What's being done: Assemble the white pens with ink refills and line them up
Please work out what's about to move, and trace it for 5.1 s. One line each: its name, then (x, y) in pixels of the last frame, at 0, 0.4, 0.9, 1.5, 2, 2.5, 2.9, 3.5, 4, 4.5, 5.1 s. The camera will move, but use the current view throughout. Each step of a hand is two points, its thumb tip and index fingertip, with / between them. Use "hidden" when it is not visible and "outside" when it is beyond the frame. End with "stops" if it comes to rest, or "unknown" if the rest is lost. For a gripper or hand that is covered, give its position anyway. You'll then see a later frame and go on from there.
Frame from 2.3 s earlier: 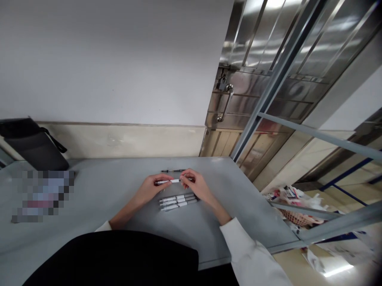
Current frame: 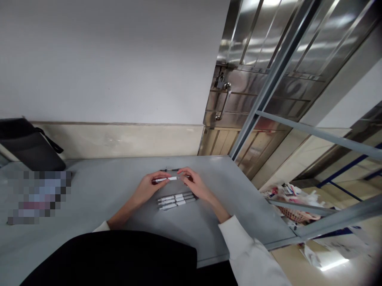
white pen: (170, 179) (170, 179) (170, 179) (163, 176) (179, 166) (198, 166) stops
left hand: (170, 180)/(171, 177) (170, 180)/(171, 178) (170, 181)/(171, 178) (166, 170)/(167, 170) (170, 174)/(171, 174) (165, 172)/(167, 174) (163, 173)/(166, 174) stops
right hand: (180, 176)/(177, 175) (179, 175)/(177, 176) (180, 174)/(177, 175) (171, 171)/(169, 171) (188, 154)/(183, 160) (212, 152)/(211, 160) (211, 152)/(210, 158) stops

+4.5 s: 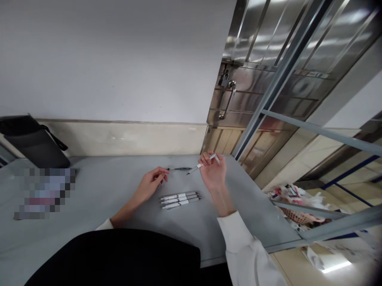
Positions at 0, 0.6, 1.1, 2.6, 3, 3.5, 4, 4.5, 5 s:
white pen: (201, 164) (201, 165) (198, 164) (178, 192) stops
left hand: (166, 173)/(169, 174) (166, 174)/(169, 175) (167, 173)/(170, 173) (172, 193)/(169, 194) (173, 209)/(177, 193) (174, 191)/(176, 191) (173, 185)/(174, 189) (164, 176)/(169, 172) (164, 172)/(165, 172)
right hand: (215, 152)/(214, 156) (215, 152)/(214, 156) (203, 153)/(202, 156) (188, 190)/(186, 190) (187, 188)/(186, 190) (189, 178)/(188, 182) (186, 170)/(185, 169) (185, 172)/(184, 173) (181, 176)/(179, 173)

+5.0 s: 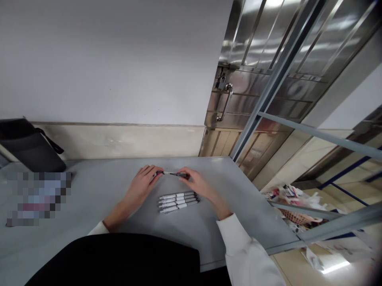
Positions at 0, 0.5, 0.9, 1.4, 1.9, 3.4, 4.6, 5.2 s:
left hand: (162, 175)/(163, 175) (164, 175)/(166, 176) (163, 174)/(163, 181) (164, 175)/(162, 186) (164, 174)/(161, 185) (165, 174)/(168, 177) stops
right hand: (180, 178)/(177, 175) (184, 177)/(177, 177) (189, 178)/(179, 179) (187, 176)/(179, 179) (185, 175)/(179, 178) (177, 175)/(177, 175) (178, 175)/(178, 174) (180, 177)/(182, 177)

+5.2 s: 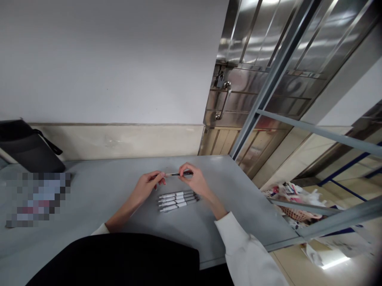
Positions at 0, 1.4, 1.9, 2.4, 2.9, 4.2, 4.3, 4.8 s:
black pen grip tip: (187, 173) (193, 163) (196, 164) (197, 164) (187, 172) (199, 171) (197, 171) (193, 168)
black ink refill: (175, 174) (177, 166) (177, 166) (177, 166) (177, 167) (189, 161) (187, 160) (184, 158)
left hand: (166, 173)/(168, 178) (161, 169)/(163, 170) stops
right hand: (179, 176)/(182, 176) (190, 163)/(189, 163) (194, 162)/(193, 162) (195, 161)/(193, 163) (185, 163)/(185, 171) (200, 155)/(199, 169) (198, 156)/(197, 168) (193, 158)/(191, 163)

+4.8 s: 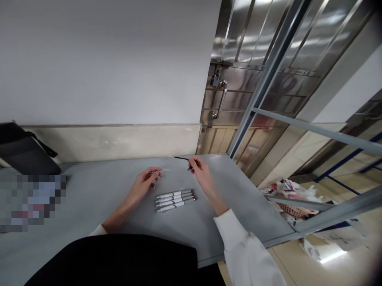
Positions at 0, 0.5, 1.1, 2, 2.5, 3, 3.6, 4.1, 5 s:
black pen grip tip: (190, 168) (191, 168) (193, 170) (196, 171) (192, 167) (192, 168) (196, 173) stops
right hand: (190, 158)/(188, 163) (189, 158)/(188, 161) (193, 157)/(191, 166) (195, 156)/(194, 168) (190, 159)/(189, 161) (191, 159)/(190, 161) (195, 156)/(197, 171) stops

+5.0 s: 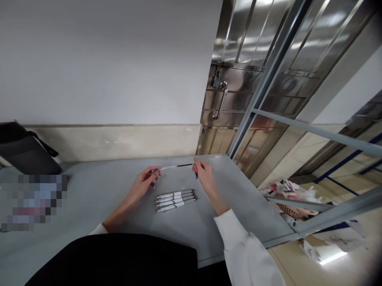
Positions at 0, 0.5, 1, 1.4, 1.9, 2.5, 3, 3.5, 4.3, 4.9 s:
black pen grip tip: (196, 175) (193, 176) (189, 178) (188, 178) (190, 170) (193, 162) (192, 163) (191, 163) (183, 168) (184, 169)
black ink refill: (183, 165) (180, 167) (176, 171) (175, 171) (174, 169) (172, 166) (172, 167) (172, 168) stops
right hand: (195, 156)/(196, 172) (189, 159)/(192, 174) (183, 162)/(186, 177) (184, 161)/(185, 176) unknown

